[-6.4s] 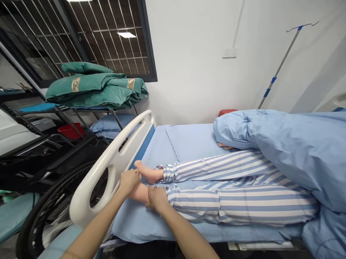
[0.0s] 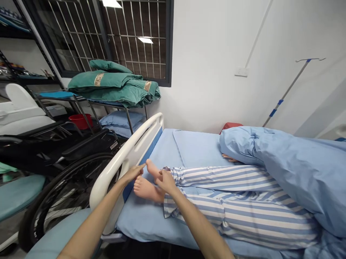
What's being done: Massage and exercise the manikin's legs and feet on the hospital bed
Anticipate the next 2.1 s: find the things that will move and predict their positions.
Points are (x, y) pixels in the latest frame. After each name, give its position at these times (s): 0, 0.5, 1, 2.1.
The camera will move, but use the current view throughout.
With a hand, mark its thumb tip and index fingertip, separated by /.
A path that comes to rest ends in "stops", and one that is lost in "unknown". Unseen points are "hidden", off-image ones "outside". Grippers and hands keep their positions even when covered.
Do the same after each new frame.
left hand: (148, 164)/(143, 175) (153, 178)/(151, 183) unknown

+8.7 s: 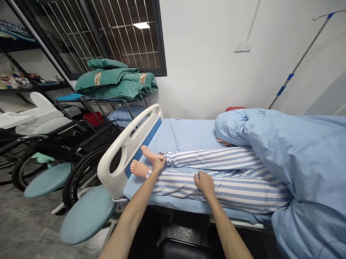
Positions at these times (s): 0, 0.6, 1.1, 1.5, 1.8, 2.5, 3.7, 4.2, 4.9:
right hand: (196, 174)/(198, 177) (197, 174)/(198, 177) (197, 175)/(199, 177) (197, 175)/(198, 177) (197, 175)/(198, 177) (198, 175)/(198, 178) (165, 146)/(166, 153) (167, 146)/(167, 152) (169, 147)/(168, 153)

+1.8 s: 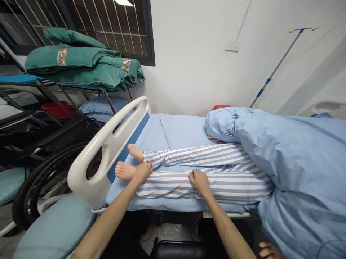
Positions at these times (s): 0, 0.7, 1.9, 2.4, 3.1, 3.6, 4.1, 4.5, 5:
left hand: (121, 166)/(120, 162) (156, 160)/(156, 155) (150, 140)/(153, 140) (156, 148)/(158, 151) (159, 150)/(159, 153) (161, 139)/(161, 145) (163, 146)/(164, 149) (164, 146)/(165, 150) (168, 139)/(167, 145)
right hand: (191, 173)/(192, 176) (192, 174)/(192, 177) (156, 144)/(157, 151) (158, 144)/(158, 151) (160, 145)/(160, 152) (163, 141)/(164, 148) (164, 142)/(163, 148) (167, 142)/(166, 148) (171, 140)/(172, 147)

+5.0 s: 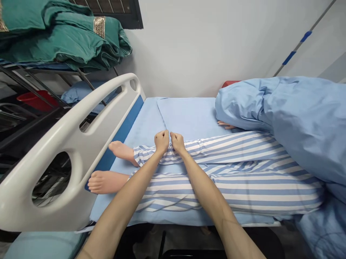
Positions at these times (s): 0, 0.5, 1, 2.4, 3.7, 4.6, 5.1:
left hand: (167, 130)/(166, 139) (169, 136)/(172, 141) (170, 135)/(174, 141) (200, 129)/(201, 137) (236, 129)/(235, 135) (150, 145)/(151, 149) (152, 138)/(155, 144)
right hand: (171, 132)/(173, 141) (172, 132)/(172, 141) (179, 128)/(182, 137) (208, 127)/(208, 136) (253, 118)/(247, 127) (152, 131)/(156, 141) (154, 134)/(157, 144)

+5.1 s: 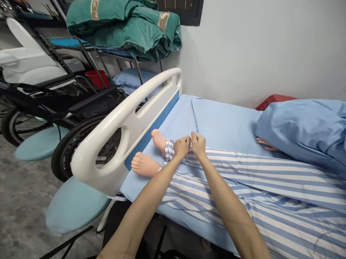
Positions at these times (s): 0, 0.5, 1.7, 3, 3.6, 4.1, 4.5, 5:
left hand: (186, 135)/(188, 143) (201, 138)/(201, 147) (246, 140)/(241, 150) (195, 133)/(192, 141) (184, 133)/(185, 140) (201, 138)/(202, 147) (219, 139)/(218, 149) (237, 143)/(234, 152)
right hand: (192, 133)/(192, 143) (210, 134)/(209, 145) (262, 139)/(256, 149) (280, 150)/(274, 155) (190, 134)/(189, 143) (211, 136)/(209, 146) (230, 138)/(228, 148) (262, 140)/(261, 153)

